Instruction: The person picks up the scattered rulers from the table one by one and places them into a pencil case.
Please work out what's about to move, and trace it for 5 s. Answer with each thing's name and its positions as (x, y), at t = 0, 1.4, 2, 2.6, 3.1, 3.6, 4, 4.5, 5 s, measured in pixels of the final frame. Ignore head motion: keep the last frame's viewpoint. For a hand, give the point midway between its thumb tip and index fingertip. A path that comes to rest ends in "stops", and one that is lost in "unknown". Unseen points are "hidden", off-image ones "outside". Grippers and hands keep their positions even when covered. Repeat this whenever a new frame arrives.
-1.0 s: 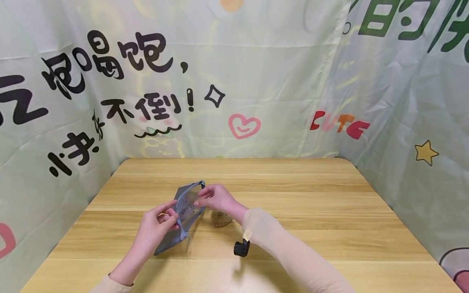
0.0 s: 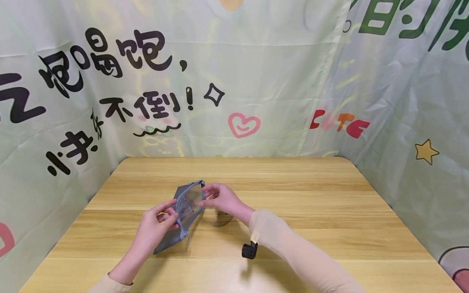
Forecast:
right hand: (203, 198) (226, 198) (236, 202) (245, 206) (253, 211) (261, 216) (266, 221) (270, 225) (273, 229)

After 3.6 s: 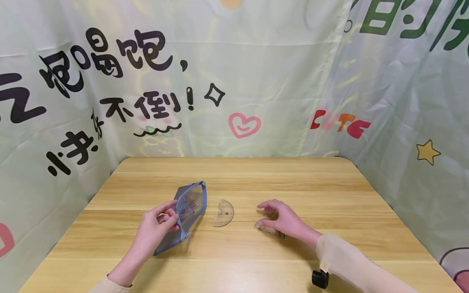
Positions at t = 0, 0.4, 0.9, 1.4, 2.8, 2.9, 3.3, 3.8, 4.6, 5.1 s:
right hand: (262, 217) (267, 221) (271, 225) (274, 230) (275, 229) stops

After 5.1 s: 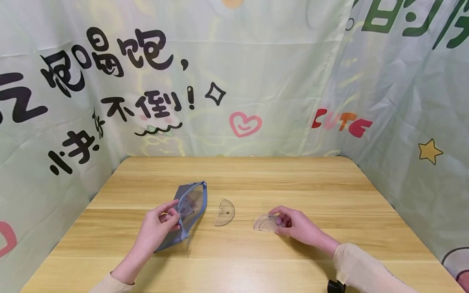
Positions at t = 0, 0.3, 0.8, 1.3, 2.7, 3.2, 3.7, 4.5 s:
clear plastic protractor: (269, 223) (268, 222) (268, 222) (268, 222) (267, 218) (267, 220) (264, 219) (259, 213)
right hand: (276, 225) (276, 223) (276, 222) (277, 221) (278, 217) (278, 219) (276, 218) (272, 212)

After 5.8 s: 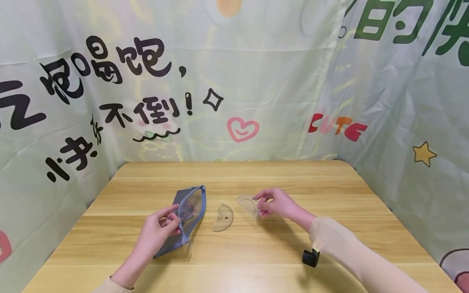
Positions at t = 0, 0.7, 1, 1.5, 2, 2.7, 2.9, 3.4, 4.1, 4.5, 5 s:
clear plastic protractor: (249, 207) (240, 200) (233, 198) (222, 199) (214, 203) (206, 207) (206, 207) (205, 207) (200, 205) (195, 204) (192, 205)
right hand: (260, 204) (250, 197) (243, 196) (232, 196) (222, 200) (216, 203) (216, 203) (215, 203) (208, 200) (205, 200) (203, 200)

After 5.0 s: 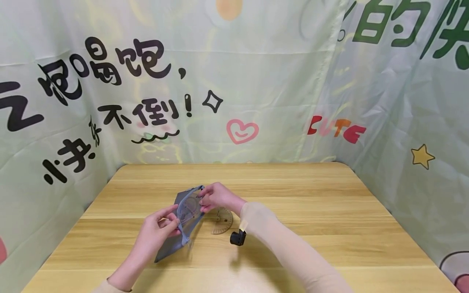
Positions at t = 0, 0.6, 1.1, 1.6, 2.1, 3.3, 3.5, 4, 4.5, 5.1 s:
right hand: (202, 202) (203, 202) (207, 200) (213, 201) (217, 205) (223, 209) (223, 211) (223, 214) (224, 218) (224, 218)

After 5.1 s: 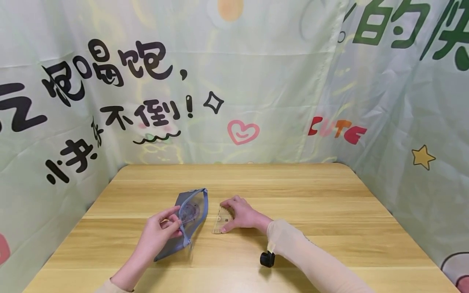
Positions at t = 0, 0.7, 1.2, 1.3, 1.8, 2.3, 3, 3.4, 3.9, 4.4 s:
clear protractor with dark markings: (224, 220) (223, 220) (223, 220) (223, 220) (223, 219) (222, 216) (221, 214) (221, 216) (220, 216) (216, 209)
right hand: (224, 219) (224, 219) (225, 217) (225, 216) (229, 216) (229, 213) (228, 207) (229, 207) (230, 206) (226, 203)

